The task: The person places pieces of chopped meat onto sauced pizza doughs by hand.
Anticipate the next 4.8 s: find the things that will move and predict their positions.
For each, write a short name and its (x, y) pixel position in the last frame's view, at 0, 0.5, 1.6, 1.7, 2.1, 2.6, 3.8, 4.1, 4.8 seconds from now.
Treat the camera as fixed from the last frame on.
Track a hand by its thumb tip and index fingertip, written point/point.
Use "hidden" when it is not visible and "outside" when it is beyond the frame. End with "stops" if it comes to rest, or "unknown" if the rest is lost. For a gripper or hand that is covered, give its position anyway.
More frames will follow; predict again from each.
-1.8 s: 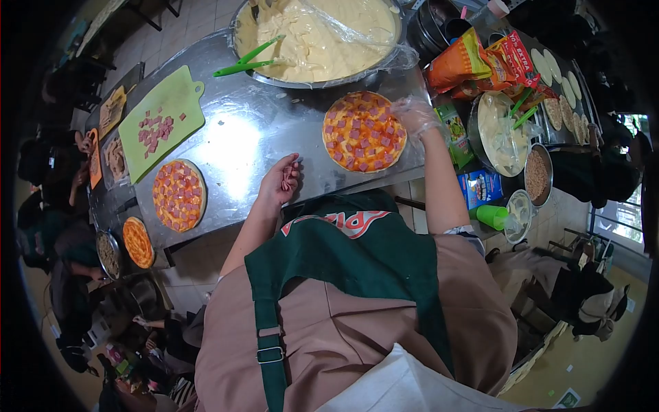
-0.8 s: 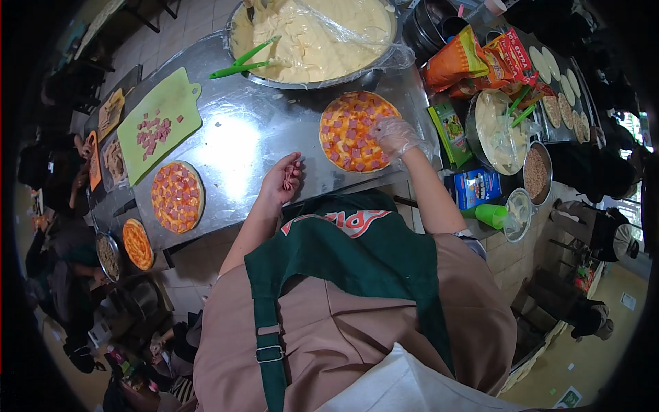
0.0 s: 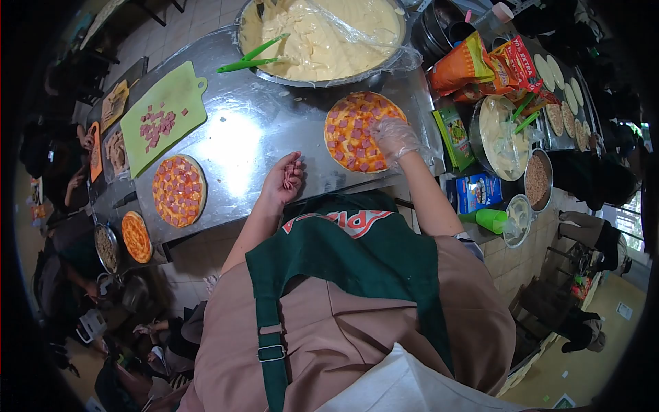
handful of chopped pink meat: (291, 174) (289, 167) (216, 157) (222, 154) (244, 152) (210, 159) (152, 129) (153, 134) (153, 134)
left hand: (293, 154)/(298, 154) (279, 149)/(284, 148) (172, 163)/(174, 163) (176, 164)/(180, 162) (200, 168)/(205, 167) (173, 170)/(176, 171) (126, 140)/(110, 141) (122, 255)/(122, 261) (130, 264)/(129, 251)
right hand: (372, 131)/(377, 132) (322, 158)/(315, 152) (166, 182)/(156, 186) (168, 182)/(159, 187) (200, 193)/(189, 195) (204, 163)/(202, 160) (172, 162)/(172, 159) (181, 153)/(181, 150) (188, 149)/(186, 146)

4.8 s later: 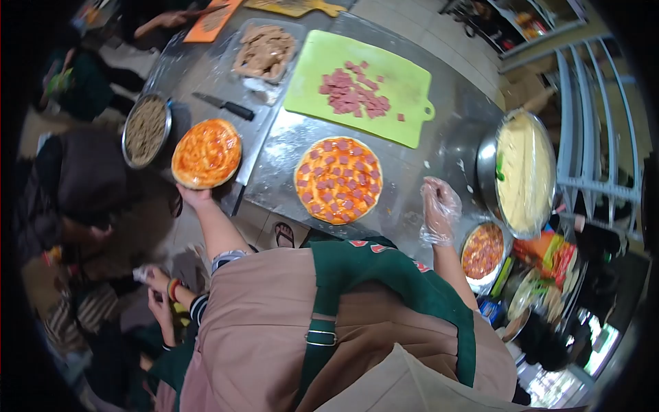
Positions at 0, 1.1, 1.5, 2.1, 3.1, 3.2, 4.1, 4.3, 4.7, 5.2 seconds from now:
sauced pizza dough: (207, 153) (278, 133) (415, 207) (421, 221) stops
handful of chopped pink meat: (348, 94) (348, 94) (348, 94) (348, 94) (340, 86) (347, 86) (390, 123) (409, 139) (432, 168) (442, 198)
left hand: (177, 181)/(184, 163) (374, 195)/(388, 188) (422, 219)/(434, 215) (396, 193)/(396, 181) (313, 97)/(299, 75) (313, 97)/(299, 75) (383, 101)/(396, 98) (401, 120)/(414, 116) (429, 153)/(443, 151) (439, 185)/(450, 183)
right hand: (427, 188)/(427, 183) (481, 248)/(479, 245) (492, 262)/(491, 257) (426, 170)/(427, 151) (334, 93)/(335, 84) (340, 89)/(340, 81) (396, 126)/(398, 107) (427, 135)/(417, 123) (461, 170)/(457, 156) (473, 204)/(468, 198)

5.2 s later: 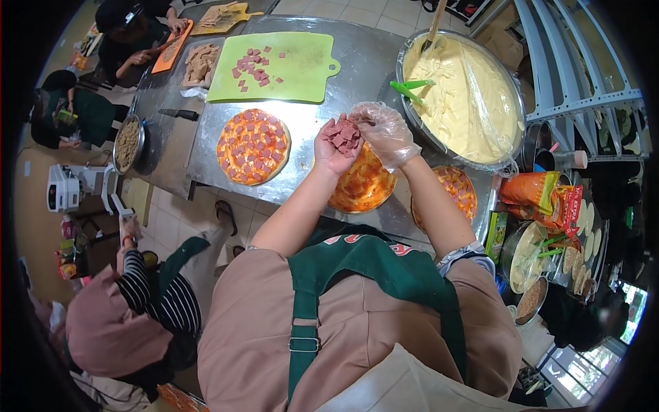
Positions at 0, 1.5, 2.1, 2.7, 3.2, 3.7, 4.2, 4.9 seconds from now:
handful of chopped pink meat: (343, 135) (298, 155) (305, 156) (317, 157) (323, 164) (312, 168) (312, 165) (326, 168)
left hand: (331, 121)/(342, 115) (287, 141)/(296, 137) (293, 142)/(301, 137) (306, 142)/(317, 137) (316, 146)/(327, 142) (303, 153)/(312, 147) (303, 149)/(313, 145) (322, 149)/(335, 146)
right hand: (362, 123)/(353, 118) (352, 128)/(353, 127) (370, 132)/(371, 133) (337, 155)/(332, 146) (366, 150)/(365, 149) (379, 138)/(379, 139) (389, 150)/(390, 150) (335, 171)/(337, 166)

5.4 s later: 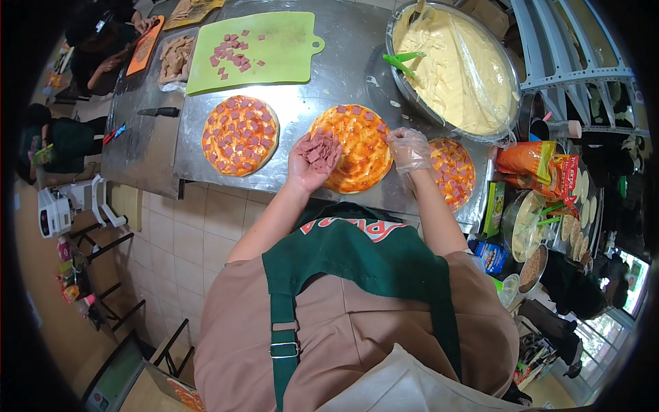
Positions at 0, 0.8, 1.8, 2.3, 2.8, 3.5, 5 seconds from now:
handful of chopped pink meat: (320, 151) (317, 149) (289, 151) (302, 153) (333, 161) (307, 173) (302, 164)
left hand: (309, 135)/(319, 129) (304, 134)/(314, 128) (274, 137)/(284, 131) (291, 133)/(301, 127) (326, 143)/(340, 138) (294, 157)/(304, 151) (290, 145)/(306, 139)
right hand: (391, 135)/(393, 136) (397, 132)/(399, 135) (331, 117)/(337, 114) (310, 147)/(307, 140) (342, 168)/(342, 164) (396, 146)/(397, 149) (316, 179)/(320, 171)

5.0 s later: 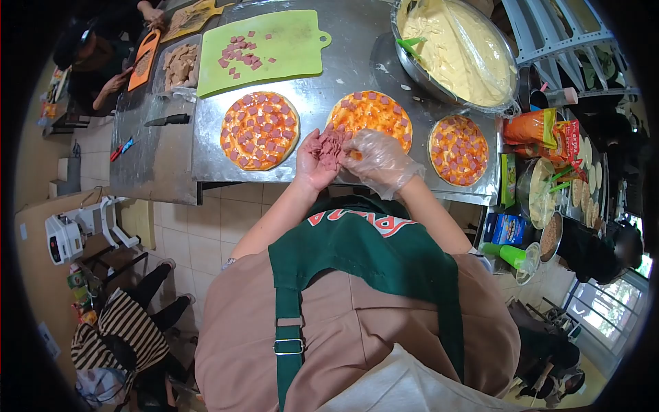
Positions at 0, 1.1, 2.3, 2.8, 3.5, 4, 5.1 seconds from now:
handful of chopped pink meat: (329, 148) (343, 139) (333, 141) (332, 142) (331, 145) (329, 145) (306, 147)
left hand: (316, 131)/(331, 124) (333, 122)/(347, 116) (323, 126)/(335, 121) (323, 127)/(336, 122) (321, 129)/(334, 123) (318, 130)/(331, 126) (293, 132)/(305, 128)
right hand: (349, 158)/(351, 151) (364, 140)/(361, 144) (418, 155)/(419, 154) (411, 164)/(408, 157) (412, 160)/(403, 153) (400, 161)/(403, 159) (367, 133)/(371, 135)

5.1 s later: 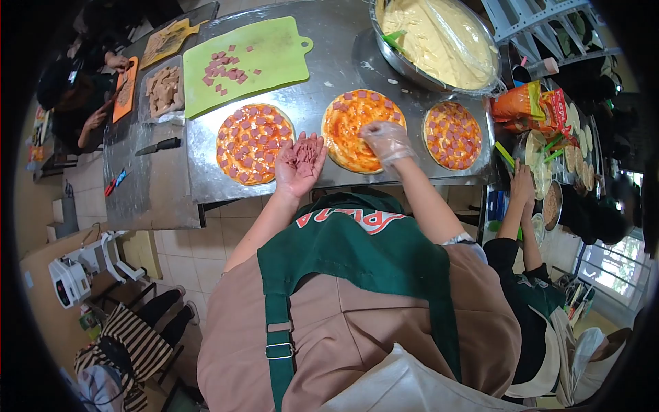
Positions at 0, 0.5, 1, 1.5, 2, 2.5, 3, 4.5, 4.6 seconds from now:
handful of chopped pink meat: (306, 153) (279, 165) (283, 159) (284, 159) (284, 159) (290, 157) (311, 161) (317, 170) (313, 171)
left hand: (290, 141)/(302, 134) (266, 155)/(278, 146) (268, 145)/(282, 142) unknown
right hand: (364, 132)/(368, 133) (333, 114)/(334, 112) (363, 144)/(343, 108) (360, 135)/(339, 106) (343, 129)/(331, 119) (319, 128)/(314, 124) (312, 152)/(315, 146) (333, 143)/(332, 144) (331, 141)/(336, 141)

